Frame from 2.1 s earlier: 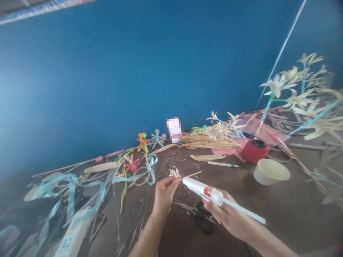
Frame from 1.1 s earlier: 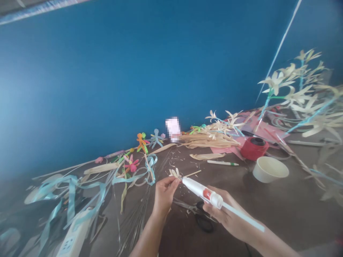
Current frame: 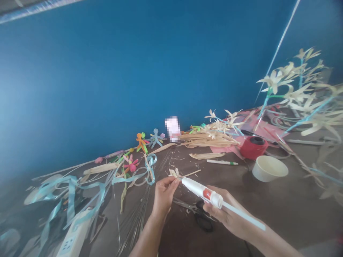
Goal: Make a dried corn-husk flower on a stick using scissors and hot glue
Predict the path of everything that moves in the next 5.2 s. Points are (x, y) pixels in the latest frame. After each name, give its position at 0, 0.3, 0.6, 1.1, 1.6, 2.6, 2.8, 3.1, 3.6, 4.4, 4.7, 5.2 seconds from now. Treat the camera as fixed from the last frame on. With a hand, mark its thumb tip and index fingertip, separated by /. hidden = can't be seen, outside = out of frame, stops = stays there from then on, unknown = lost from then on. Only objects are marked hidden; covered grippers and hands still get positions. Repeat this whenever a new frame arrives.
white hot glue gun: (204, 192) (205, 193) (204, 192) (205, 192) (220, 178) (221, 171) stops
left hand: (179, 180)/(180, 181) (179, 180)/(181, 181) (179, 180)/(181, 181) (178, 180)/(181, 180) (174, 176)/(177, 175) (174, 178)/(178, 177) (175, 178)/(178, 177) (176, 178)/(178, 177) (177, 178)/(179, 177) (176, 180)/(179, 184) stops
right hand: (207, 205)/(206, 204) (208, 206)/(207, 202) (207, 205)/(206, 201) (209, 206)/(209, 202) (227, 189)/(223, 182) (182, 174)/(179, 175) (182, 175)/(179, 177) (182, 176)/(178, 178) (182, 176)/(178, 179) (181, 177)/(176, 179) (182, 178)/(177, 181) (182, 180)/(176, 182)

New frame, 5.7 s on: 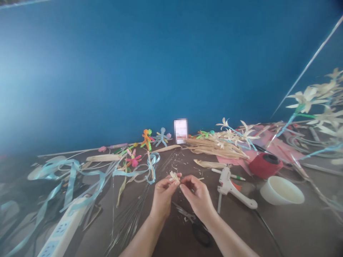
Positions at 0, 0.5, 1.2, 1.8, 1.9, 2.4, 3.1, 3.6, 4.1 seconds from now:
small corn-husk flower: (175, 178) (179, 178) (152, 165) (155, 165) (156, 166) (173, 174) (171, 173) (173, 173) (176, 174)
loose corn-husk petal: hidden hidden (171, 178) (172, 175) (171, 175) (180, 172) (181, 172) (184, 173) hidden
left hand: (178, 182)/(176, 181) (182, 188)/(182, 184) (158, 173)/(156, 171) (161, 172)/(159, 171) (161, 172)/(159, 171) (176, 181)/(175, 182) (176, 180)/(175, 180) (176, 179)/(176, 179) (177, 181)/(178, 179)
right hand: (183, 185)/(182, 185) (185, 182)/(186, 188) (192, 179)/(190, 174) (173, 173)/(170, 170) (173, 172)/(171, 172) (188, 171)/(186, 173) (183, 175)/(180, 173) (185, 175)/(184, 180) (183, 178)/(181, 181)

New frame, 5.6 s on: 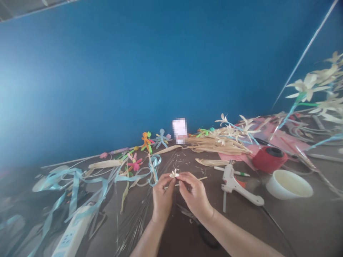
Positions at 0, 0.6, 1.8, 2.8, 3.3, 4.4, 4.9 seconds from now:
small corn-husk flower: (174, 174) (176, 176) (164, 134) (160, 155) (178, 174) (177, 177) (180, 177)
loose corn-husk petal: hidden hidden hidden hidden (199, 161) (196, 169) (196, 169)
left hand: (175, 180)/(178, 179) (177, 181)/(178, 179) (172, 139)/(171, 139) (165, 160)/(164, 160) (181, 179)/(181, 178) (177, 180)/(179, 177) (180, 181)/(183, 177)
right hand: (182, 182)/(175, 179) (182, 183)/(178, 181) (183, 204)/(170, 202) (185, 174)/(181, 175) (203, 157)/(199, 155) (184, 180)/(178, 179) (186, 179)/(181, 179)

